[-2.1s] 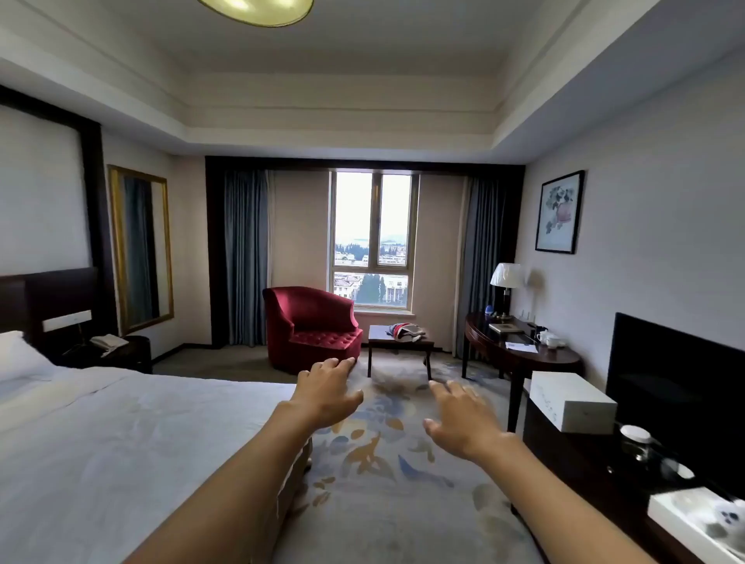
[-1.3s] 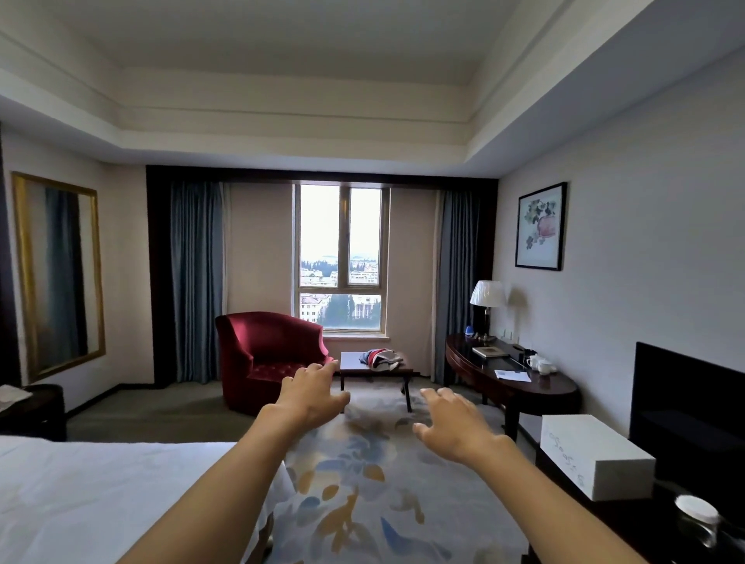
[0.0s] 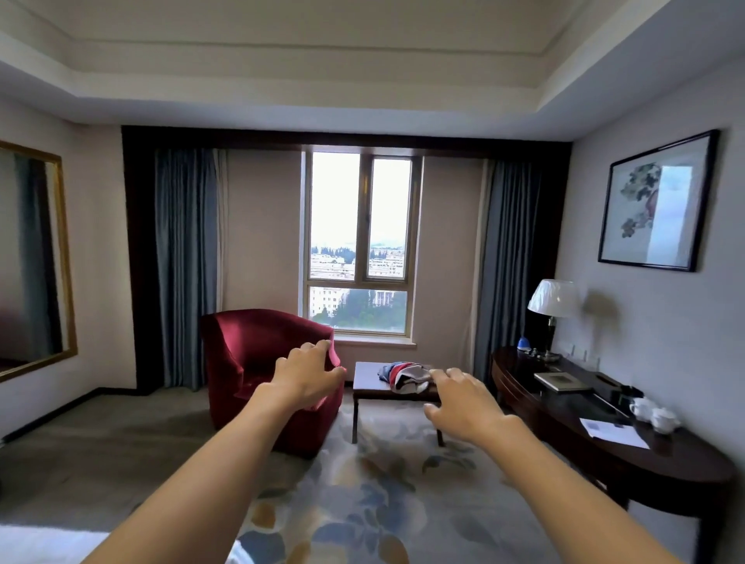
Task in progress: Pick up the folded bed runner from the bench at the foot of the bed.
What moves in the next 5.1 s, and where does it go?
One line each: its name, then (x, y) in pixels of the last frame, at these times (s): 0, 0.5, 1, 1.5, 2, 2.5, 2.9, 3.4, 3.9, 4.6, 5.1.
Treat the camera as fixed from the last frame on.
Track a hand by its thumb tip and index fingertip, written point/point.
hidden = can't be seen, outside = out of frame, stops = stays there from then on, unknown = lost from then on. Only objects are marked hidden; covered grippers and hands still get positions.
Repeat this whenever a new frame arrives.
left hand: (342, 367)/(328, 342) (393, 326)/(384, 308) (392, 306)/(384, 295) (386, 289)/(380, 279) (397, 285)/(391, 276) (398, 284)/(393, 277) (401, 287)/(398, 280) (410, 297)/(408, 291) (413, 303)/(410, 298) (405, 319)/(403, 315) (405, 340)/(401, 337)
right hand: (423, 402)/(433, 373) (446, 341)/(451, 323) (435, 320)/(437, 307) (417, 299)/(421, 289) (419, 293)/(422, 287) (420, 290)/(422, 285) (415, 292)/(418, 286) (420, 301)/(421, 297) (419, 308)/(418, 303) (413, 324)/(411, 320) (413, 343)/(411, 339)

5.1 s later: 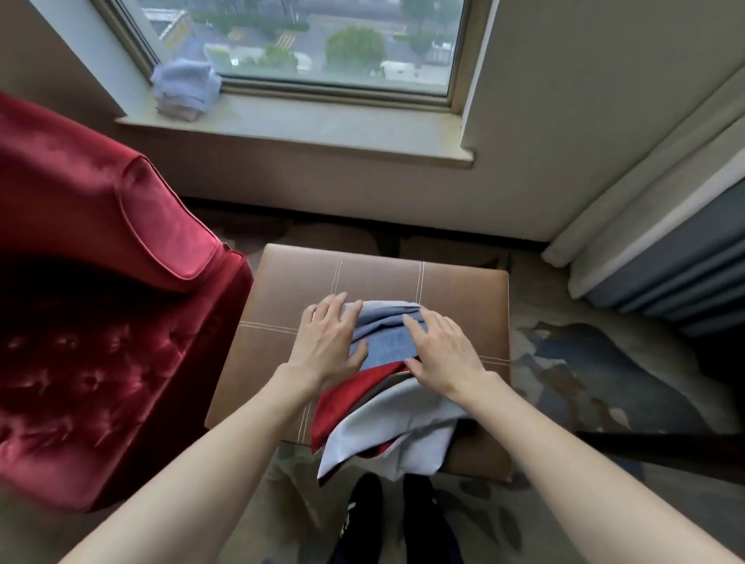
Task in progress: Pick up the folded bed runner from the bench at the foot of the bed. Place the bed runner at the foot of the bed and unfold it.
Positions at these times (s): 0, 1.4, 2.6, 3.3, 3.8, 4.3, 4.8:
blue, red and grey bed runner: (387, 386) (376, 377) outside hidden hidden hidden hidden
left hand: (364, 341)/(356, 299) (362, 371)/(362, 345) outside unknown
right hand: (405, 355)/(405, 311) (393, 357)/(388, 351) outside unknown

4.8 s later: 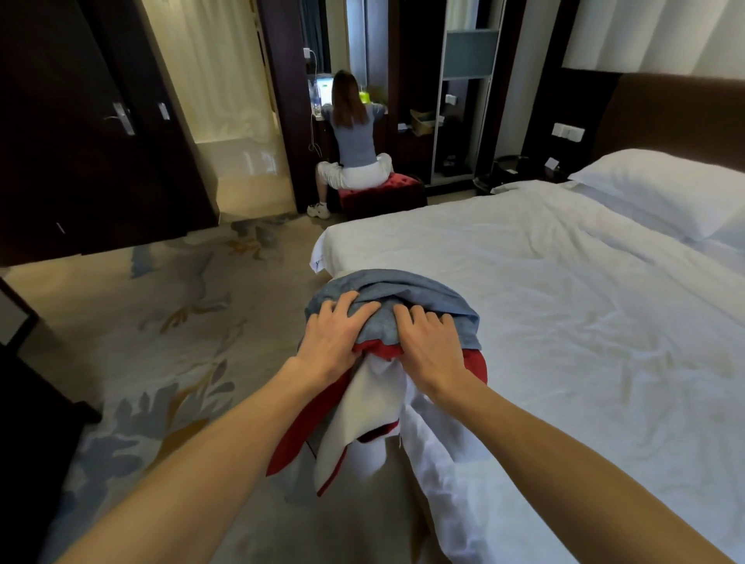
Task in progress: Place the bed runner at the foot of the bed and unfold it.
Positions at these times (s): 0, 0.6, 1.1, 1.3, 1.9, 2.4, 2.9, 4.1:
blue, red and grey bed runner: (380, 355) (369, 244) (402, 212) (423, 210) (466, 251) (460, 296) (455, 297) (438, 281)
left hand: (360, 342)/(373, 300) (361, 233)/(372, 209) (399, 203)/(413, 185) (421, 201)/(435, 185) (469, 245)/(487, 236) (460, 304)/(484, 292) (457, 311)/(480, 298) (403, 271)/(402, 273)
right hand: (407, 337)/(404, 318) (389, 236)/(390, 227) (418, 211)/(422, 201) (435, 210)/(443, 199) (478, 251)/(489, 247) (467, 308)/(486, 295) (457, 309)/(482, 297) (416, 275)/(415, 266)

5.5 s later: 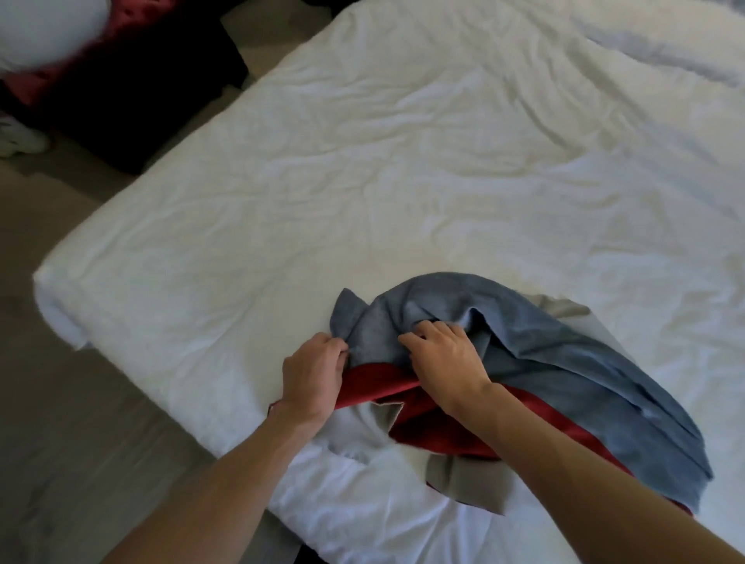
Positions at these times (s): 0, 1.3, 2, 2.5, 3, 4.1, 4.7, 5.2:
blue, red and grey bed runner: (495, 384) (447, 375) (413, 350) (338, 320) (272, 275) (266, 294) (331, 397) (331, 397)
left hand: (341, 348)/(342, 352) (252, 307)/(247, 293) (216, 270)/(206, 275) (142, 225)/(132, 223) (64, 172)/(64, 169) (132, 206)/(144, 171) (264, 248)/(287, 218) (419, 347)/(434, 313)
right hand: (414, 352)/(402, 338) (278, 245)/(286, 255) (268, 181)/(276, 201) (198, 133)/(203, 151) (144, 91)/(151, 110) (166, 158)/(189, 139) (322, 236)/(339, 239) (464, 302)/(465, 297)

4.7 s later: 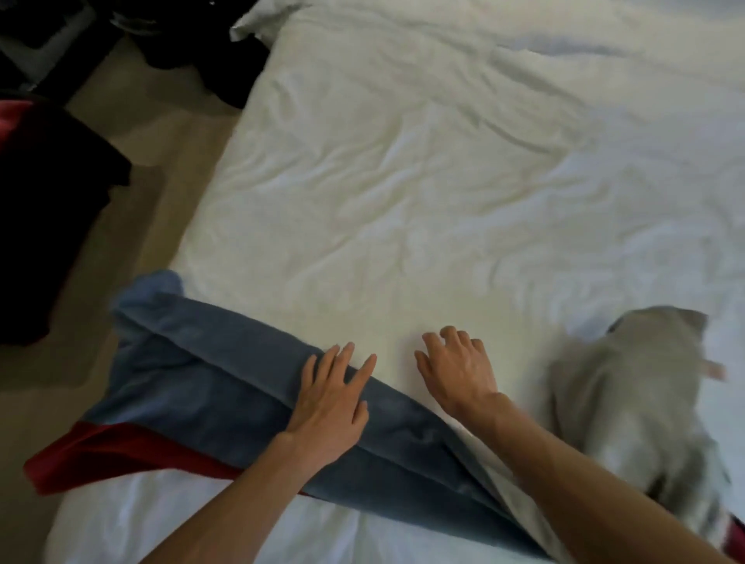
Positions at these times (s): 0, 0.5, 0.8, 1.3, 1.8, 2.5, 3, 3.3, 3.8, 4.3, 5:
blue, red and grey bed runner: (442, 488) (442, 488) (476, 476) (466, 473) (514, 462) (567, 465) (565, 454) (560, 448) (616, 440) (641, 475) (614, 481)
left hand: (366, 394)/(372, 347) (615, 430)/(593, 383) outside/(690, 379) (609, 424)/(618, 355) (697, 409)/(735, 356) outside outside outside outside outside outside
right hand: (419, 349)/(427, 339) (643, 368)/(625, 358) (738, 401)/(713, 364) (660, 486)/(666, 421) outside outside outside outside outside outside outside

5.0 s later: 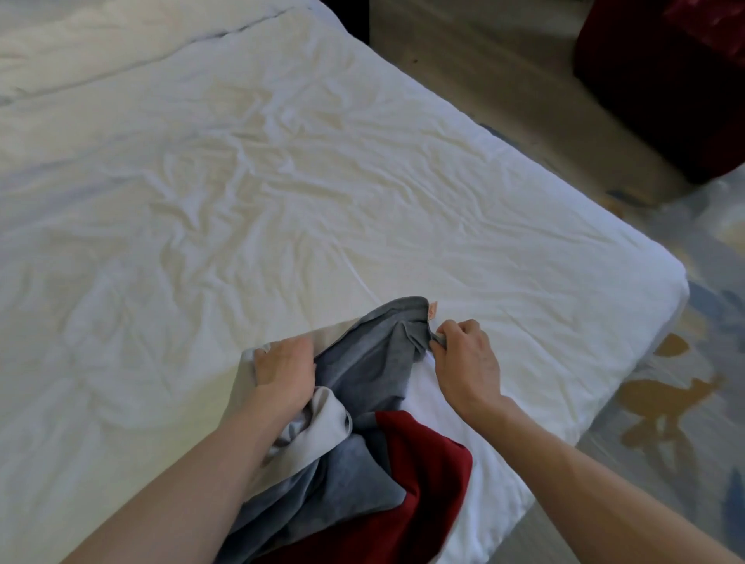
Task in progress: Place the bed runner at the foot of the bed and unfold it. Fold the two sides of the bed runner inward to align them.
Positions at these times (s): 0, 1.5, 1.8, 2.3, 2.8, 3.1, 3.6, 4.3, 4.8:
blue, red and grey bed runner: (338, 465) (481, 347) (515, 290) (570, 228) (595, 208) (569, 227) (533, 277) (409, 467) (309, 515)
left hand: (306, 356)/(304, 357) (466, 226)/(471, 231) (494, 184)/(500, 192) (549, 126)/(553, 132) (570, 124)/(569, 133) (561, 145)/(547, 140) (501, 199)/(478, 191) (362, 494)/(319, 478) (216, 547)/(172, 532)
right hand: (438, 336)/(442, 343) (613, 276)/(612, 281) (640, 237)/(638, 240) (691, 178)/(691, 179) (679, 163)/(684, 167) (655, 172)/(644, 174) (580, 192)/(569, 189) (427, 411)/(402, 400) (293, 446)/(272, 441)

